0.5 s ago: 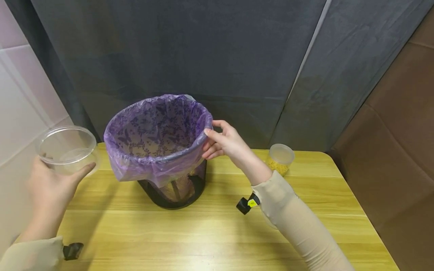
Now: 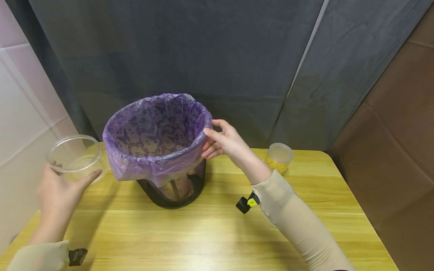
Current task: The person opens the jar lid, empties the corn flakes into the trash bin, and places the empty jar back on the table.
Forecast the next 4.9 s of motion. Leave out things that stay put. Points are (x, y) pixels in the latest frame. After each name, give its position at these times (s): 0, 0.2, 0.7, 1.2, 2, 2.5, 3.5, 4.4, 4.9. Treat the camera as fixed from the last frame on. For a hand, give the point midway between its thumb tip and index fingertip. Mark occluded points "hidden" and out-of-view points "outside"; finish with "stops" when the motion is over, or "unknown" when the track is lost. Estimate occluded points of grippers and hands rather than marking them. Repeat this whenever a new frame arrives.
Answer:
wide clear plastic tub: (78, 161) (80, 163) (86, 170) (90, 174) (95, 181) (98, 185) (98, 189) stops
left hand: (71, 165) (74, 167) (80, 172) (81, 177) (85, 184) (88, 188) (90, 192) stops
right hand: (197, 126) (197, 126) (197, 126) (197, 126) (197, 126) (197, 126) (197, 126) (198, 126) (207, 123)

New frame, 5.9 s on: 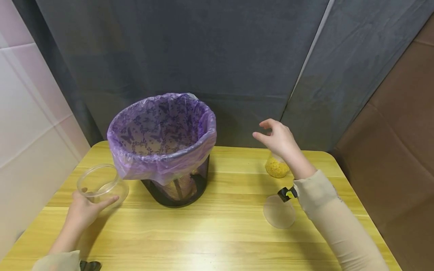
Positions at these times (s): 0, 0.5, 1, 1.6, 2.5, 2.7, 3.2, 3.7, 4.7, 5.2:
clear jar of corn flakes: (278, 165) (278, 165) (278, 165) (277, 162) (277, 161) (277, 161) (279, 162) (278, 161) (271, 163) (263, 164)
small frosted screw lid: (284, 152) (284, 152) (284, 152) (281, 151) (282, 150) (281, 150) (282, 151) (282, 150) (276, 151) (269, 152)
left hand: (92, 191) (91, 192) (92, 191) (93, 191) (91, 190) (93, 188) (78, 190) (81, 183) (117, 191) (133, 196)
right hand: (247, 130) (262, 136) (267, 141) (269, 147) (270, 148) (270, 148) (271, 148) (270, 147) (265, 149) (259, 151)

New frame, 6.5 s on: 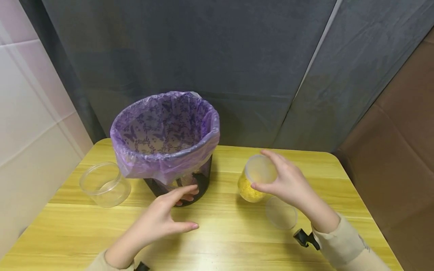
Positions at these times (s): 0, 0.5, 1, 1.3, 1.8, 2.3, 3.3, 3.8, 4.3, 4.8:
clear jar of corn flakes: (255, 181) (250, 191) (243, 199) (241, 204) (237, 213) (236, 219) (235, 222) stops
small frosted screw lid: (261, 170) (256, 181) (250, 189) (246, 194) (241, 204) (238, 212) (237, 215) stops
left hand: (189, 204) (202, 203) (215, 202) (220, 202) (227, 208) (228, 216) (225, 220) stops
right hand: (246, 166) (241, 177) (235, 186) (231, 191) (225, 202) (224, 211) (222, 212) (222, 211) (224, 215) (224, 214)

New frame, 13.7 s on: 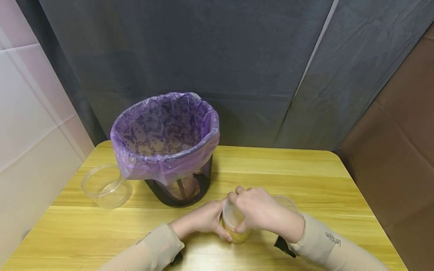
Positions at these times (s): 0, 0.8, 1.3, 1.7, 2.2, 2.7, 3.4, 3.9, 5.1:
small frosted screw lid: (237, 213) (238, 214) (238, 214) (239, 214) (237, 213) (237, 212) (242, 201) (249, 190) (257, 180)
right hand: (225, 215) (225, 218) (226, 220) (227, 220) (219, 208) (223, 212) (230, 199) (236, 188) (243, 179)

